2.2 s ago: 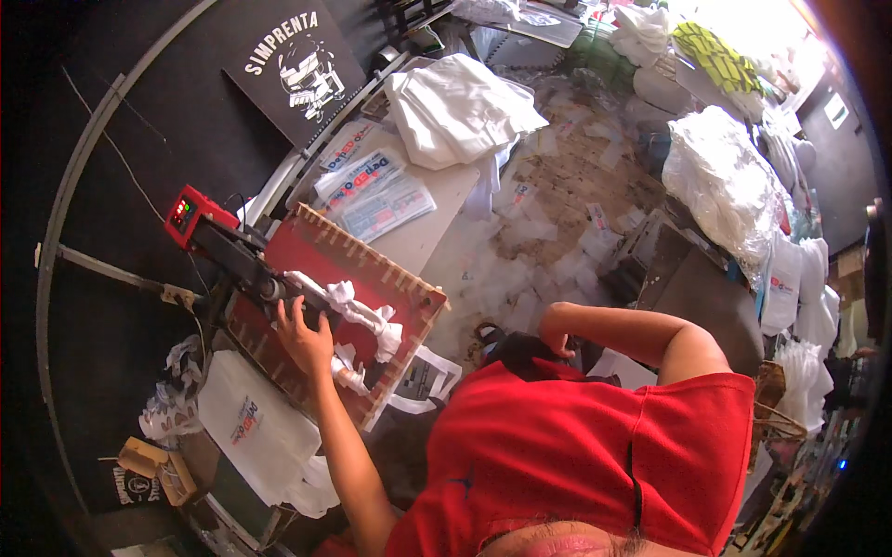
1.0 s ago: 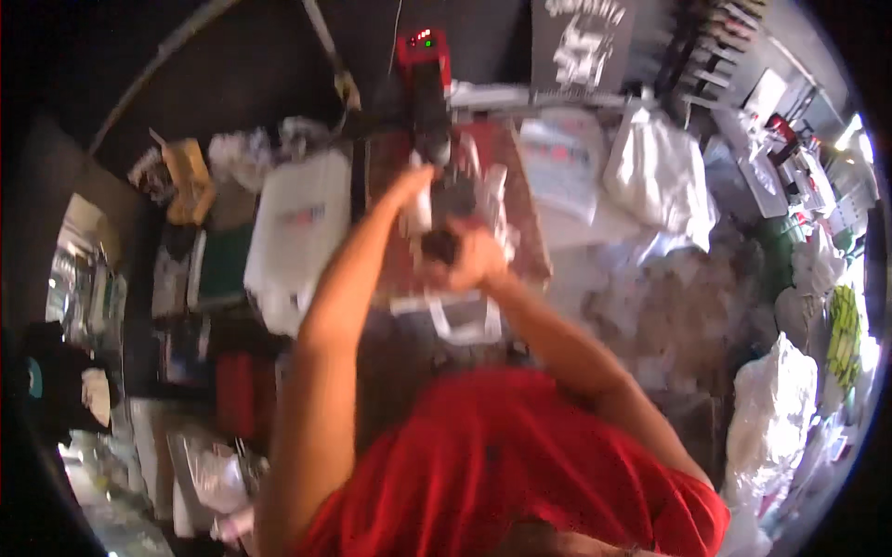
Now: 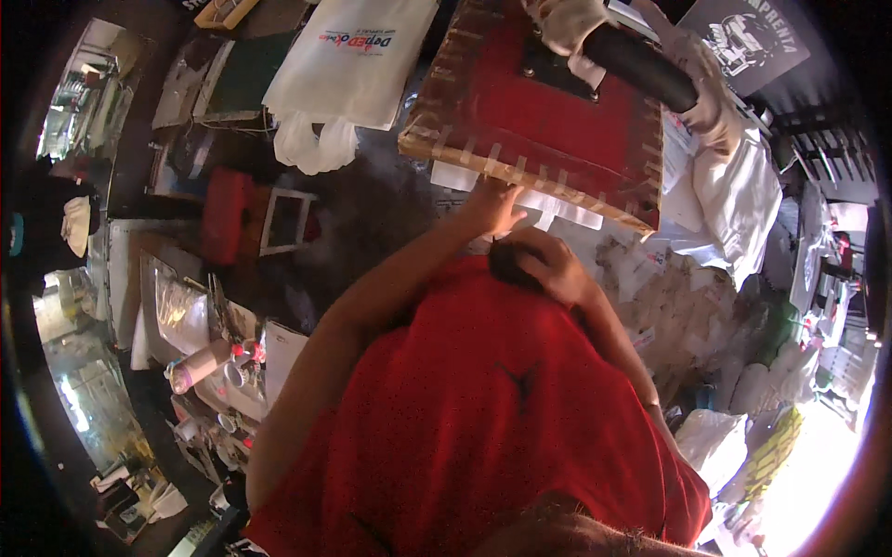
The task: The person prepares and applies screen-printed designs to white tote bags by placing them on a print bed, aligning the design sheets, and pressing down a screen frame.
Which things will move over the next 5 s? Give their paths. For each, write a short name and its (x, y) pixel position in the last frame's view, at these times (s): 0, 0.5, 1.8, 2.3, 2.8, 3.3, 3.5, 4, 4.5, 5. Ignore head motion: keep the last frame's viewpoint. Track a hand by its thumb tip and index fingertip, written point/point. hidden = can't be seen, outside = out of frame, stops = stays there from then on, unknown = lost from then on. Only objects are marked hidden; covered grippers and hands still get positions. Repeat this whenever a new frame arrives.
black wiping cloth: (513, 262) (512, 200) (496, 92) (505, 98) (523, 109) (532, 132) (573, 133) (495, 105) (496, 92) (549, 104)
white tote bag with DepEd logo: (537, 203) (509, 185) (517, 151) (529, 139) (522, 131) (524, 135) (520, 137) (542, 140) (538, 156) (531, 145)
left hand: (524, 215)/(526, 182) (513, 217)/(512, 180) (513, 221)/(513, 187) (516, 239)/(512, 213) (493, 233)/(501, 210) (473, 207)/(482, 175) (467, 207)/(475, 171) (481, 207)/(468, 175) (459, 153)/(448, 125) (466, 143)/(466, 122)
right hand: (518, 259)/(509, 238) (515, 202)/(520, 183) (508, 85)/(511, 73) (510, 104)/(515, 99) (535, 118)/(535, 117) (535, 150)/(539, 136) (574, 145)/(575, 136) (486, 118)/(488, 106) (487, 101)/(483, 92) (535, 118)/(537, 104)

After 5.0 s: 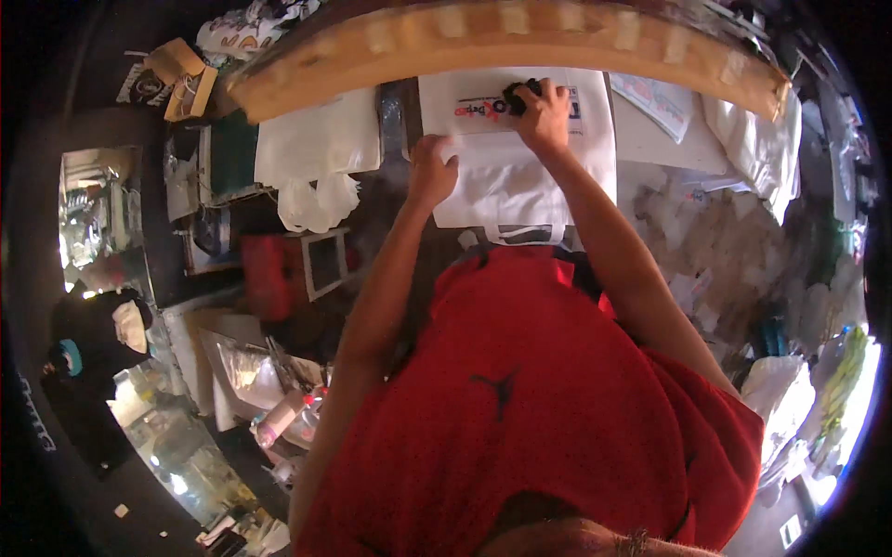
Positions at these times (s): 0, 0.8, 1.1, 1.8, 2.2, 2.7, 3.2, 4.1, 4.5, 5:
black wiping cloth: (520, 96) (478, 123) (490, 113) (629, 294) (643, 166) (648, 122) stops
white tote bag with DepEd logo: (516, 146) (521, 131) (519, 129) (510, 138) (523, 136) (481, 121) (310, 101) (313, 112) (310, 114) (318, 104)
left hand: (455, 159)/(448, 137) (460, 159)/(463, 134) (462, 156)/(453, 133) (431, 210)/(429, 215) (471, 222)/(481, 229) (418, 159)/(419, 161) (265, 149)/(272, 165) (360, 207)/(345, 193) (373, 223)/(356, 203) (360, 199)/(339, 175)
right hand: (515, 111)/(511, 95) (468, 152)/(472, 114) (483, 126)/(487, 106) (618, 282)/(615, 293) (639, 158)/(657, 153) (554, 186)/(562, 185) (371, 121)/(379, 121) (374, 149)/(397, 117) (371, 170)/(390, 122) (392, 175)/(403, 128)

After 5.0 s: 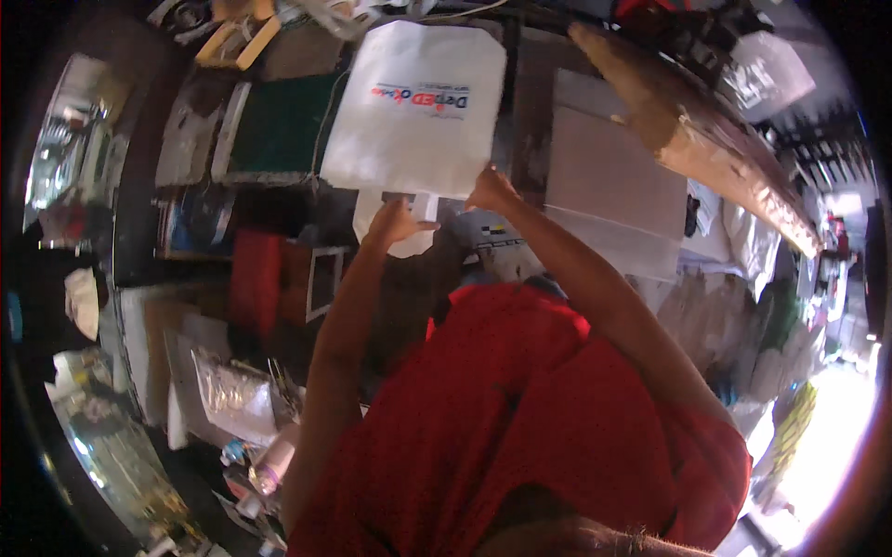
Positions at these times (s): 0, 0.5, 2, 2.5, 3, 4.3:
white tote bag with DepEd logo: (415, 111) (463, 116) hidden hidden hidden hidden
plain white tote bag: (753, 244) (753, 244) (758, 231) (769, 231) (774, 230) (764, 254)
left hand: (436, 229)/(406, 196) (502, 238)/(497, 231) (729, 240)/(720, 235) (736, 223)/(732, 230) (747, 264)/(737, 260) (734, 251)/(723, 238)
right hand: (464, 211)/(481, 166) (564, 271)/(553, 253) (738, 256)/(745, 263) (777, 247)/(772, 255) (778, 252)/(779, 252) (728, 292)/(723, 289)

